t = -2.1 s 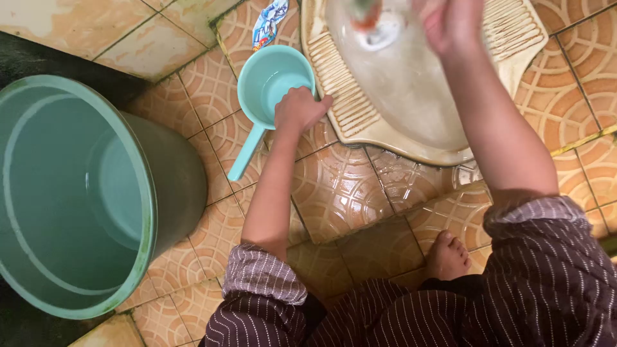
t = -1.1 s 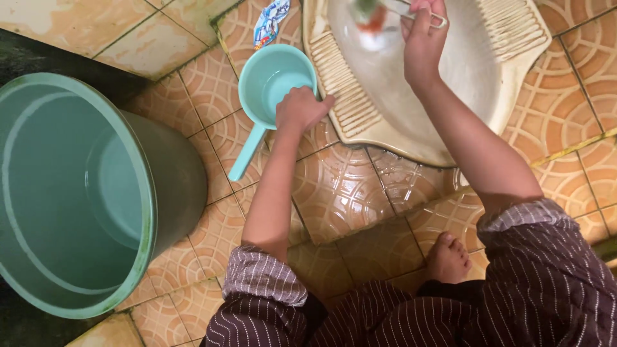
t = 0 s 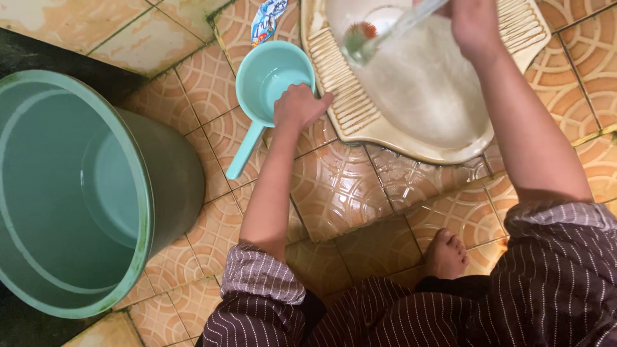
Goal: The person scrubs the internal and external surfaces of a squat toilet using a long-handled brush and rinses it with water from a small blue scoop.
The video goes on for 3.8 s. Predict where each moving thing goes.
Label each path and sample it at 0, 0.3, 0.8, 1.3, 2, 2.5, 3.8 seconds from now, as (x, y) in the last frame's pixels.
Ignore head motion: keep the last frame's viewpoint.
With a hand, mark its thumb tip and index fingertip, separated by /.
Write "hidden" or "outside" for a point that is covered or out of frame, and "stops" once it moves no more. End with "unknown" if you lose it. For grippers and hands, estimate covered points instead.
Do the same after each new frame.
long-handled toilet brush with red and green bristles: (390, 34) (425, 69) (425, 43) (424, 51) (428, 83) (487, 76) (401, 51)
right hand: outside outside/(486, 22) (453, 13)/(451, 38) outside/(453, 29) (475, 46)/(464, 67) (544, 43)/(519, 80) (491, 18)/(488, 44)

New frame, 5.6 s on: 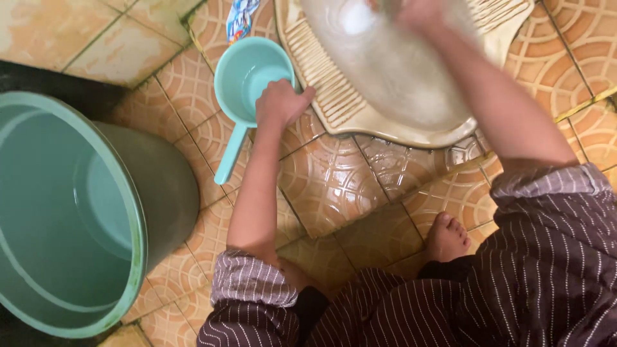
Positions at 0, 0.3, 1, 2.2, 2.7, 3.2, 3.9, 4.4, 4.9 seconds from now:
long-handled toilet brush with red and green bristles: (388, 6) (425, 7) (440, 64) (426, 34) (411, 24) (421, 22) (439, 19) (463, 72) (460, 53)
right hand: (382, 11)/(381, 21) (411, 15)/(414, 24) (470, 31)/(465, 55) (435, 1)/(442, 24) (428, 1)/(437, 23) unknown

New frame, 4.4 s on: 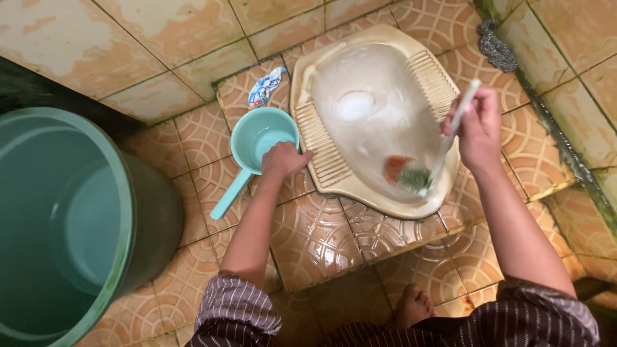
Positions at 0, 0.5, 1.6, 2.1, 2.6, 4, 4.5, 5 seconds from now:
long-handled toilet brush with red and green bristles: (436, 162) (433, 148) (408, 142) (385, 129) (371, 124) (388, 128) (406, 153) (402, 134)
right hand: (470, 100)/(468, 95) (455, 101)/(455, 105) (429, 113)/(427, 131) (436, 92)/(432, 106) (434, 94)/(427, 103) (443, 82)/(436, 97) (397, 109)/(398, 117) (410, 115)/(411, 137)

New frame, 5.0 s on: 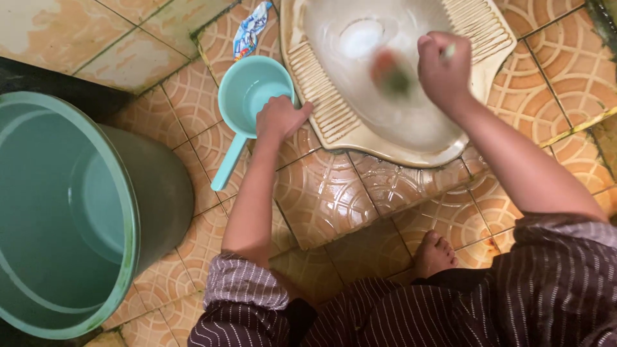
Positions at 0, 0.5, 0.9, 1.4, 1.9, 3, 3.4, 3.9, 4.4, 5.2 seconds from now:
long-handled toilet brush with red and green bristles: (411, 69) (416, 52) (421, 75) (409, 46) (404, 60) (396, 29) (404, 20) (405, 17) (398, 14) outside
right hand: (421, 43)/(423, 71) (435, 26)/(436, 59) (390, 109)/(393, 114) (380, 107)/(377, 106) (369, 111)/(371, 115) (377, 77)/(380, 79) (387, 69)/(395, 73) (378, 68)/(391, 71) (385, 53)/(394, 60) (429, 34)/(428, 23)

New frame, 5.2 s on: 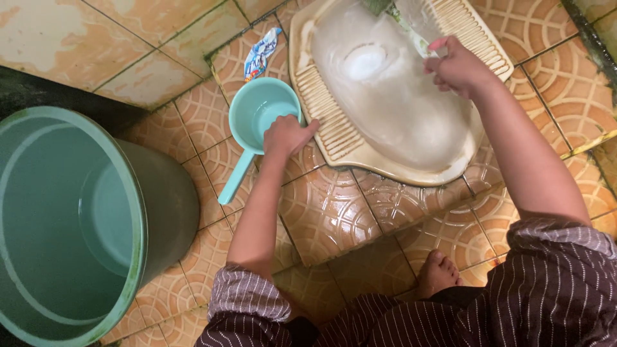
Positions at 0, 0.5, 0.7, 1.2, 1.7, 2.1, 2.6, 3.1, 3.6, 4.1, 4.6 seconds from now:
long-handled toilet brush with red and green bristles: (405, 27) (384, 21) (339, 53) (387, 21) (403, 27) (398, 26) (402, 35) (378, 95) (385, 37) (345, 61) (353, 41)
right hand: (433, 61)/(433, 51) (407, 62)/(399, 37) (392, 76)/(378, 59) (423, 52)/(415, 34) (425, 60)/(412, 41) (421, 59)/(406, 43) (428, 60)/(420, 46) (422, 96)/(407, 91) (419, 65)/(407, 51) (388, 93)/(376, 78) (380, 82)/(379, 67)

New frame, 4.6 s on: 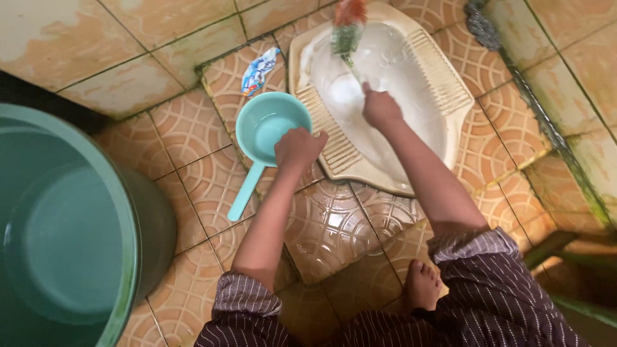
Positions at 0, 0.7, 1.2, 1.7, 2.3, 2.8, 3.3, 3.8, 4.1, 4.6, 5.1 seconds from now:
long-handled toilet brush with red and green bristles: (350, 60) (347, 64) (379, 122) (404, 148) (372, 132) (375, 124) (372, 138) (374, 129) (380, 128) (416, 111) (415, 119)
left hand: (326, 133)/(308, 144) (328, 131)/(311, 139) (340, 126)/(316, 133) (343, 127)/(316, 136) (440, 178)/(472, 168) (521, 312)/(562, 313) (537, 287)/(571, 287) (568, 327)/(604, 328) (562, 327)/(597, 328) (553, 334)/(585, 335) (503, 324)/(532, 323)
right hand: (374, 99)/(371, 86) (379, 97)/(371, 79) (425, 136)/(406, 119) (468, 163)/(434, 146) (433, 154)/(400, 134) (435, 149)/(406, 128) (436, 164)/(404, 144) (432, 152)/(403, 132) (435, 152)/(411, 130) (458, 102)/(455, 99) (450, 79)/(444, 88)

